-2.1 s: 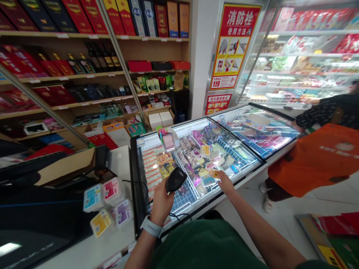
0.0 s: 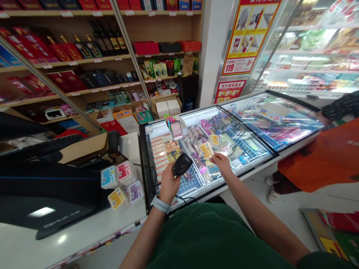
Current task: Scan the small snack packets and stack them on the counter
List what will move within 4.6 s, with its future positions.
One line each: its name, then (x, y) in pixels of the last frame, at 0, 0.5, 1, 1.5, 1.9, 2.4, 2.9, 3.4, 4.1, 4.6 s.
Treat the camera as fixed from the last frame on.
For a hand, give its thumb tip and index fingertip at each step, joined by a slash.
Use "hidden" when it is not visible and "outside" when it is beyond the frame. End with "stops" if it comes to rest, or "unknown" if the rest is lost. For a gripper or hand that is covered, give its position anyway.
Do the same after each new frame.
small clear packet with yellow label: (206, 150) (201, 149) (193, 149) (191, 148) (189, 145) (192, 147) stops
right hand: (211, 156)/(213, 155) (207, 154)/(210, 153) (203, 152)/(206, 150) (203, 149)/(205, 148) (201, 149)/(204, 148) (202, 150)/(205, 147) stops

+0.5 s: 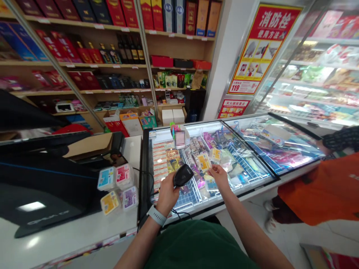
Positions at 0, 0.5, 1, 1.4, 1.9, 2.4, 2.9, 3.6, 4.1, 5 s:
small clear packet with yellow label: (204, 162) (195, 161) (194, 160) (193, 157) (195, 159) (197, 158) stops
right hand: (209, 168)/(211, 167) (205, 165)/(207, 163) (205, 162)/(207, 161) (204, 162)/(206, 161) (204, 163)/(207, 160) stops

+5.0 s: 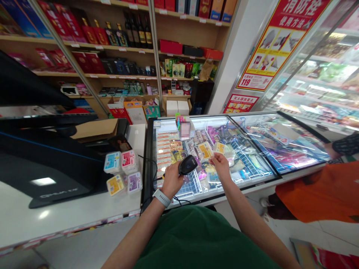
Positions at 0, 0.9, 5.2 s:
small clear packet with yellow label: (205, 151) (197, 153) (117, 184)
left hand: (180, 175)/(184, 164) (178, 175)/(182, 162) (187, 170)/(192, 160)
right hand: (212, 156)/(213, 155) (201, 158)/(204, 157) unknown

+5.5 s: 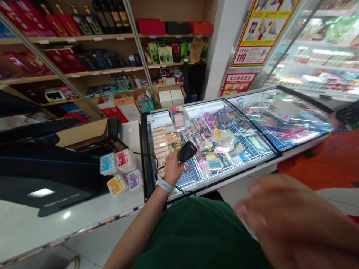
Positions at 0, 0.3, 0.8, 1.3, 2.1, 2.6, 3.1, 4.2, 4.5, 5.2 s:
small clear packet with blue label: (215, 164) (215, 164) (215, 164) (214, 165) (211, 165) (209, 166) hidden (208, 147) (205, 145) (203, 139)

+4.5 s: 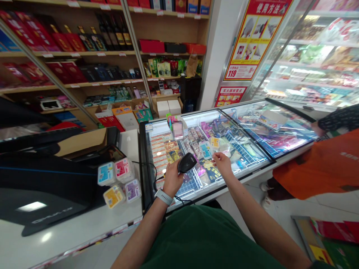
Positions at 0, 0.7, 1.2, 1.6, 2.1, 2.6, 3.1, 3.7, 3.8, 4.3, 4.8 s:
small clear packet with blue label: (205, 152) (204, 147) stops

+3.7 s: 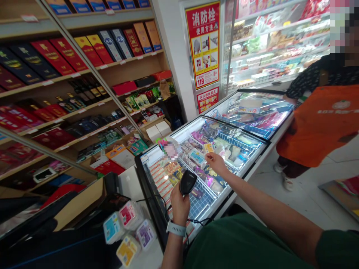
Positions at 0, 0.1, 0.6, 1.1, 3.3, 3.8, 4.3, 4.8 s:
black handheld barcode scanner: (187, 182) (188, 183) (187, 182) (187, 182) (168, 196) (174, 191) (184, 186) (189, 181)
small clear packet with blue label: (197, 157) (197, 157) (197, 157) (196, 158) hidden (143, 235) stops
left hand: (185, 194)/(185, 180) (185, 194)/(185, 180) (185, 193)/(185, 180) (185, 192)/(184, 180) (169, 211)/(166, 195) (174, 203)/(170, 189) (182, 197)/(179, 184) (186, 191)/(184, 179)

